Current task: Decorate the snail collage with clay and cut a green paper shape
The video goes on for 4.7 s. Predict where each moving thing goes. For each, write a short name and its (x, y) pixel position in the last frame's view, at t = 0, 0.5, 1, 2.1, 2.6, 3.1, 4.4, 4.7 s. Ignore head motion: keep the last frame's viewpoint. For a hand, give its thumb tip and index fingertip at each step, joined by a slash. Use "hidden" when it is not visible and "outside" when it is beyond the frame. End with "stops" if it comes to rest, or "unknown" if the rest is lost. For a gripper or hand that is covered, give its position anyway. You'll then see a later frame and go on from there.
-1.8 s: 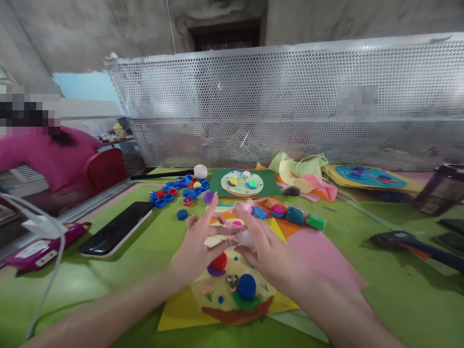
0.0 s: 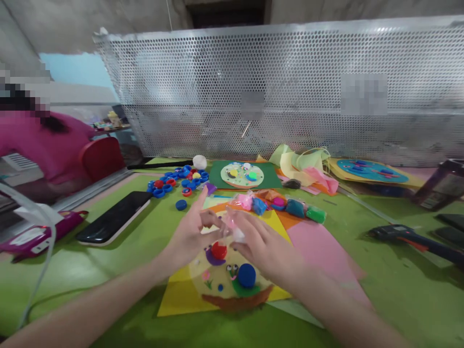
clear plastic bag of white clay: (234, 229) (280, 218) stops
left hand: (228, 224)/(204, 183) (215, 220)/(214, 191) (214, 219)/(219, 195) (206, 220)/(205, 197) (210, 226)/(209, 200) unknown
right hand: (240, 235)/(227, 211) (270, 213)/(266, 201) (216, 227)/(214, 226) (222, 226)/(199, 233) (228, 232)/(195, 220) (226, 229)/(195, 215) (224, 229)/(193, 212) (225, 226)/(194, 208)

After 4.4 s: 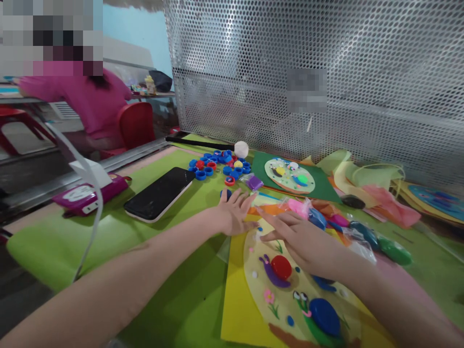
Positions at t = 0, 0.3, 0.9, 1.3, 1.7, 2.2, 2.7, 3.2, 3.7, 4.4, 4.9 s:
clear plastic bag of white clay: (362, 246) (362, 246) (362, 246) (362, 246) (362, 246) (361, 246) (360, 245) (407, 250) (409, 280) (431, 314) (429, 321)
right hand: (287, 239)/(256, 210) (291, 236)/(264, 207) (290, 240)/(261, 212) (289, 238)/(262, 210) (292, 237)/(263, 211) (308, 217)/(287, 185) (354, 243)/(353, 223) (381, 252)/(395, 208) (375, 276)/(404, 229) (367, 292)/(378, 242) (374, 302)/(366, 235)

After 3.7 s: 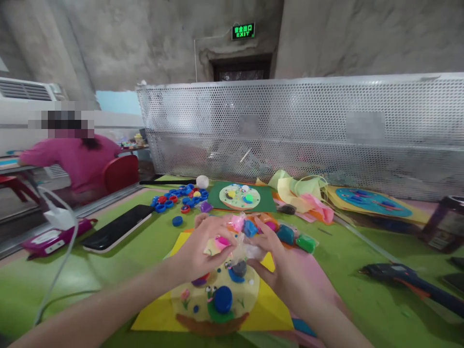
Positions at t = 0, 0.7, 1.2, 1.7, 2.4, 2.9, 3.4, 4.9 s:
clear plastic bag of white clay: (251, 251) (242, 265) (243, 270) (242, 281) (298, 224) (305, 243) stops
left hand: (231, 242)/(235, 238) (237, 273)/(226, 220) (237, 277)/(233, 231) (229, 284)/(229, 235) (211, 216)/(207, 199) (226, 237)/(225, 213) (222, 219)/(226, 209) (197, 224)/(214, 210)
right hand: (254, 259)/(256, 220) (245, 271)/(244, 232) (248, 278)/(245, 230) (242, 291)/(243, 233) (293, 224)/(294, 211) (251, 253)/(247, 231) (249, 245)/(242, 240) (251, 250)/(229, 235)

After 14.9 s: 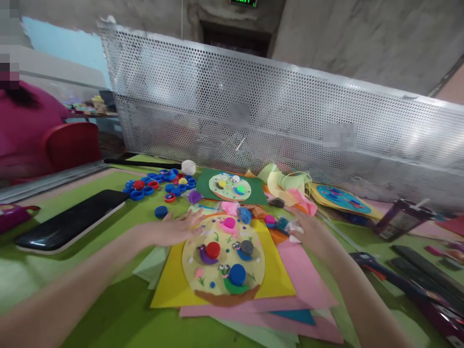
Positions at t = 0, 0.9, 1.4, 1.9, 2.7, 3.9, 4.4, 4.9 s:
clear plastic bag of white clay: (295, 231) (228, 254) (233, 256) (237, 264) (205, 227) (205, 222) stops
snail collage on yellow paper: (224, 258) (236, 274) stops
left hand: (202, 225)/(207, 214) (230, 259)/(240, 243) (226, 262)/(238, 246) (231, 260)/(234, 248) (211, 218)/(212, 222) (209, 216)/(211, 216) (208, 218)/(209, 221) (208, 218)/(209, 223)
right hand: (291, 228)/(285, 208) (247, 250)/(241, 247) (245, 255)/(234, 254) (250, 252)/(239, 251) (257, 237)/(256, 241) (258, 234)/(251, 231) (258, 236)/(247, 228) (259, 238)/(247, 229)

